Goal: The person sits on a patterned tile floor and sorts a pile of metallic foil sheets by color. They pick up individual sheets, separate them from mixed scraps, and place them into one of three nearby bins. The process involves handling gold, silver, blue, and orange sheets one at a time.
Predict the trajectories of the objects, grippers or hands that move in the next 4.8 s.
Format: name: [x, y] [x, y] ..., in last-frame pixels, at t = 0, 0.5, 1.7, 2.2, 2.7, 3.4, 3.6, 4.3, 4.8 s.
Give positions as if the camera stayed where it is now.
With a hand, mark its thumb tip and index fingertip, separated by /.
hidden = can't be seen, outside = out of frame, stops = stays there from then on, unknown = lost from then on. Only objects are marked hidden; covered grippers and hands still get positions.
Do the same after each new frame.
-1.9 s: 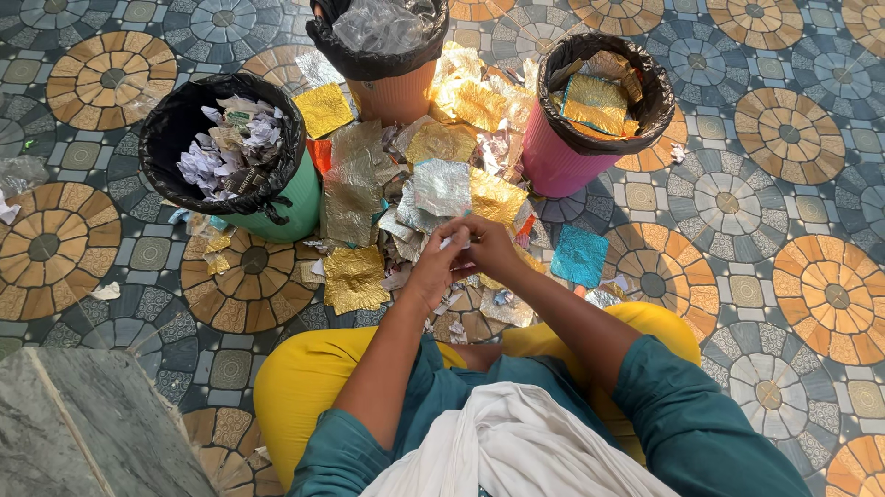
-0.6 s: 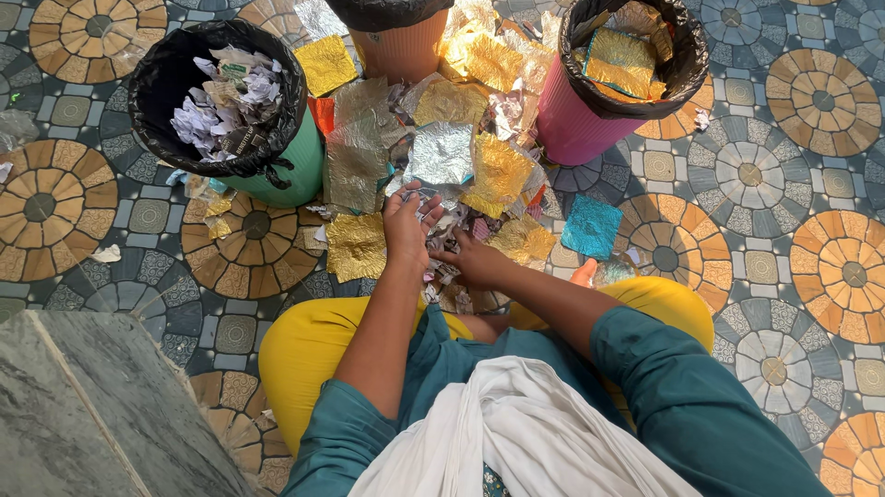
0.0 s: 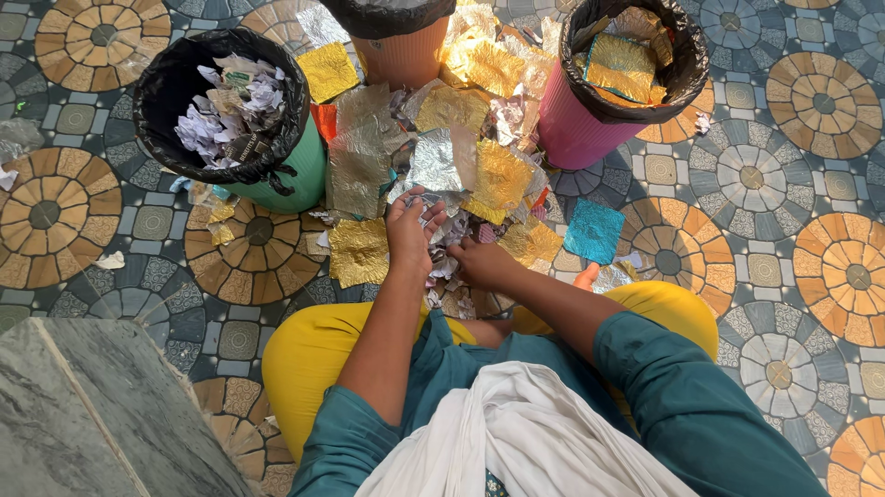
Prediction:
crumpled white paper scraps: [419, 207] [422, 216] hidden [246, 60] stops
blue foil sheet: [593, 231] [593, 231] [593, 231] [593, 231] [593, 231] [593, 231] [593, 231] [587, 231] [537, 175]
gold foil sheet: [358, 253] [358, 253] [358, 253] [358, 253] [358, 253] [358, 253] [358, 253] [379, 251] [453, 211]
left hand: [418, 201]/[419, 189] [426, 202]/[420, 193] [437, 220]/[443, 242] [337, 180]/[305, 144] [447, 209]/[427, 176] [396, 216]/[376, 201] [380, 207]/[363, 196] [365, 233]/[359, 233] [420, 196]/[418, 186]
right hand: [460, 278]/[449, 253] [470, 239]/[460, 236] [519, 258]/[513, 251] [531, 269]/[519, 248] [532, 235]/[529, 216] [554, 239]/[572, 234] [560, 244]/[579, 236] [549, 243]/[573, 232] [525, 176]/[521, 172]

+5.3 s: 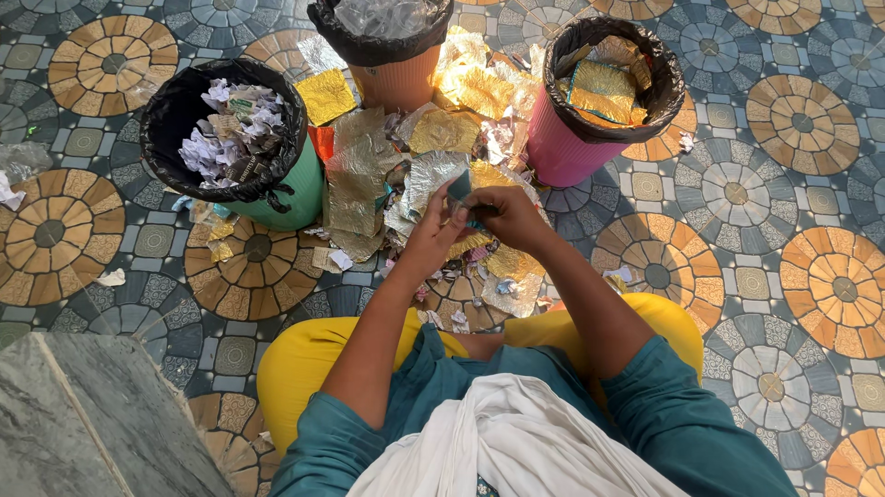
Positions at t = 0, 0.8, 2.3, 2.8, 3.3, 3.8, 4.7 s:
blue foil sheet: [459, 189] [468, 172] [604, 92] stops
gold foil sheet: [463, 235] [464, 291] stops
pale gold foil sheet: hidden hidden [470, 207] [460, 223] [426, 197] [406, 188] [419, 197]
blue foil sheet with silver back: hidden hidden [450, 181] [450, 181] [450, 181] [450, 181] [468, 181]
left hand: [458, 211]/[452, 190] [455, 223]/[451, 199] [440, 225]/[443, 209] [443, 219]/[428, 194] [414, 197]/[413, 192] [396, 192]/[396, 189] [410, 201]/[405, 192]
right hand: [475, 218]/[466, 210] [505, 180]/[507, 167] [493, 231]/[481, 213] [488, 211]/[477, 204] [484, 204]/[476, 200] [462, 237]/[463, 207] [480, 189]/[488, 190]

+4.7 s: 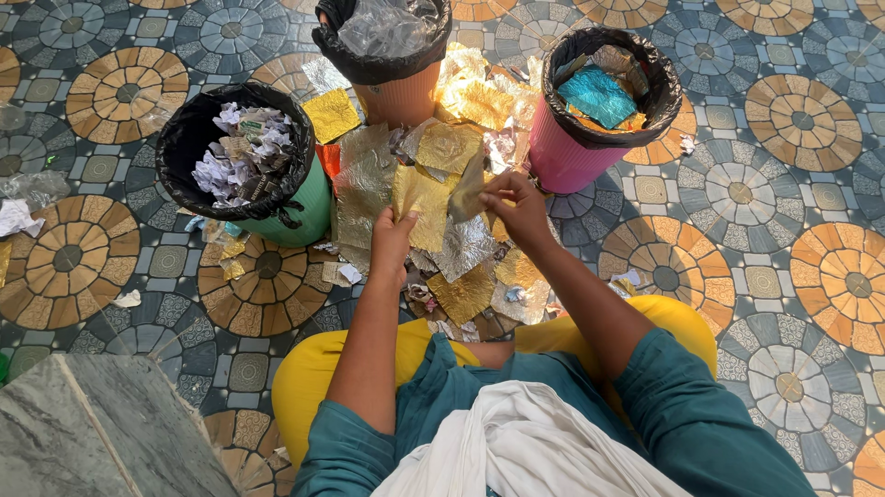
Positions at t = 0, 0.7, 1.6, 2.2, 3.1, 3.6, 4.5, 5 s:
pale gold foil sheet: [422, 207] [412, 186] [414, 175] [438, 162] [443, 182] stops
blue foil sheet with silver back: [467, 189] [440, 207] [440, 201] [461, 209] [467, 232] [461, 231] [607, 90] [600, 99]
left hand: [413, 211]/[408, 202] [403, 196]/[419, 200] [417, 210]/[417, 210] [425, 214]/[423, 204] [454, 241]/[450, 217] [443, 238]/[442, 212] [429, 225]/[427, 213] [435, 247]/[411, 221]
right hand: [480, 197]/[488, 197] [459, 244]/[462, 245] [485, 240]/[475, 234] [487, 200]/[490, 199] [480, 213]/[481, 207] [480, 218]/[480, 189] [606, 137]/[636, 107] [524, 168]/[518, 163]

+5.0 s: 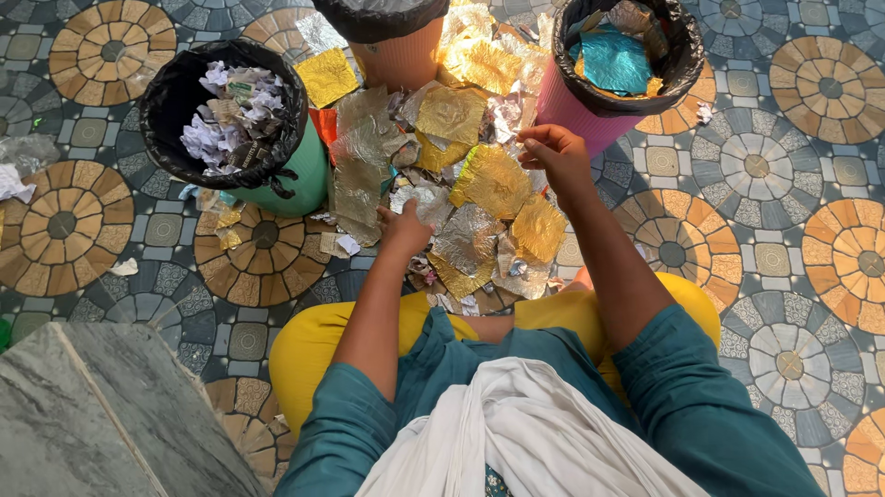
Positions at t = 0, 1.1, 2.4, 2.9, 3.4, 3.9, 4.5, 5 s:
crumpled blue and white paper scraps: hidden [401, 210] [469, 193] [486, 195] [480, 194] [471, 204] [471, 199] [464, 191]
left hand: [435, 223]/[411, 196] [415, 241]/[415, 223] [474, 205]/[463, 168] [501, 226]/[478, 169] [466, 207]/[472, 171] [465, 209]/[467, 192] [470, 211]/[482, 190] [461, 195]/[466, 181]
right hand: [529, 141]/[524, 135] [539, 140]/[532, 137] [470, 187]/[461, 170] [490, 190]/[492, 184] [484, 201]/[466, 171] [480, 198]/[464, 212] [481, 201]/[475, 213] [472, 202]/[465, 170]

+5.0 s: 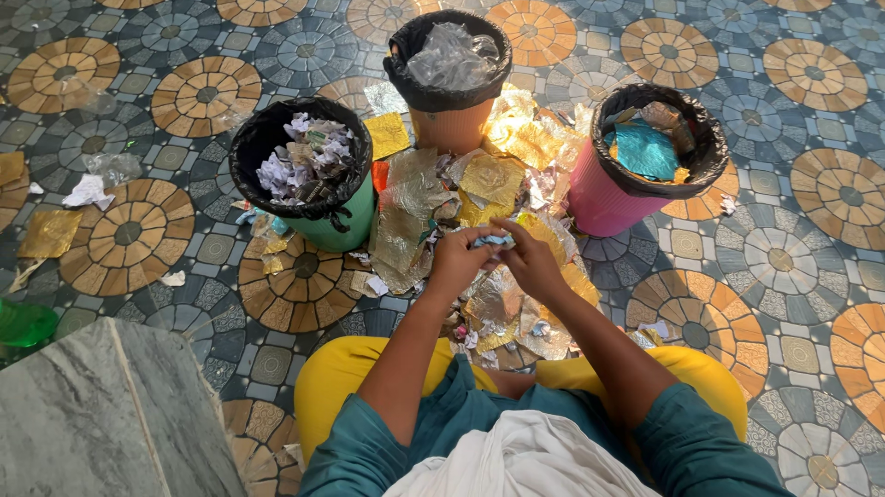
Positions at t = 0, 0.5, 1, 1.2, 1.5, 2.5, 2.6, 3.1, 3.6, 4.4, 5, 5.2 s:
crumpled blue and white paper scraps: [492, 242] [327, 151] [325, 158] stops
bright gold foil sheets: [539, 232] [539, 232] [539, 232] [539, 232] [514, 242] [506, 210] [510, 206] [513, 202] [480, 253] stops
bunch of silver foil and scraps: hidden hidden hidden hidden hidden hidden hidden hidden hidden [484, 170] [479, 184] [464, 230]
left hand: [493, 243]/[499, 232] [348, 190]/[320, 150] [438, 231]/[427, 209] [427, 247]/[409, 222] [421, 257]/[390, 221] [425, 262]/[417, 243] [426, 261]/[416, 243] [429, 255]/[417, 241] [433, 248]/[413, 226] [440, 249]/[409, 218] [431, 255]/[408, 235] [418, 250]/[408, 238]
right hand: [502, 252]/[498, 222] [508, 233]/[511, 207] [572, 218]/[580, 211] [557, 232]/[575, 220] [511, 256]/[535, 226] [530, 235]/[527, 216] [532, 230]/[530, 212] [532, 227]/[525, 222] [502, 215]/[529, 186] [477, 203]/[466, 186] [521, 205]/[507, 172] [527, 228]/[499, 205]

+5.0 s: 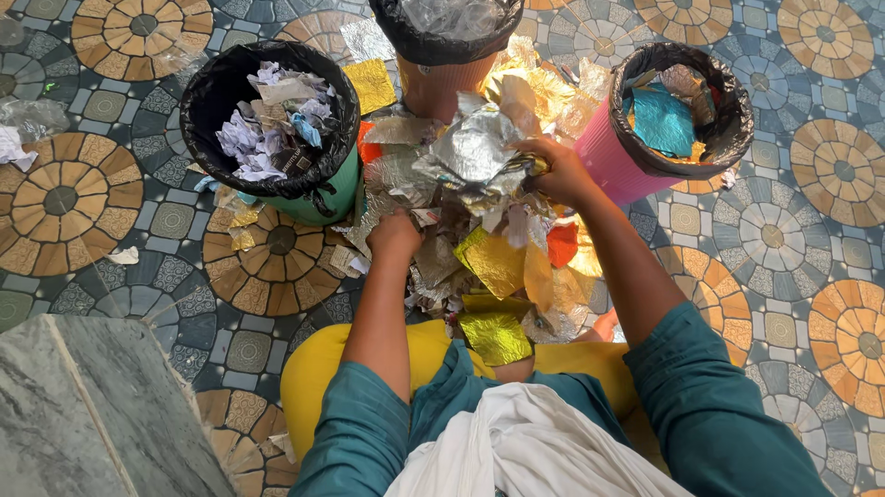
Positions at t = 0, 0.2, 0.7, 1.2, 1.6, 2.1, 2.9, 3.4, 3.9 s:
bunch of silver foil and scraps: [477, 159] [461, 213] [461, 232] [481, 253] [565, 287] stops
blue foil sheet with gold layers: hidden hidden hidden [444, 197] [441, 203] [487, 212] [649, 139] [672, 124] [672, 124]
left hand: [422, 237]/[397, 214] [408, 232]/[396, 216] [428, 217]/[410, 194] [453, 243]/[452, 217] [431, 208]/[424, 201] [459, 211]/[464, 205] [444, 210]/[447, 204] [455, 225]/[461, 201] [452, 246]/[483, 234]
right hand: [527, 188]/[513, 150] [534, 217]/[504, 190] [554, 259]/[564, 199] [518, 261]/[517, 212] [552, 232]/[538, 196] [515, 226]/[527, 207] [664, 182]/[673, 156] [695, 174]/[735, 151] [622, 189]/[634, 165]

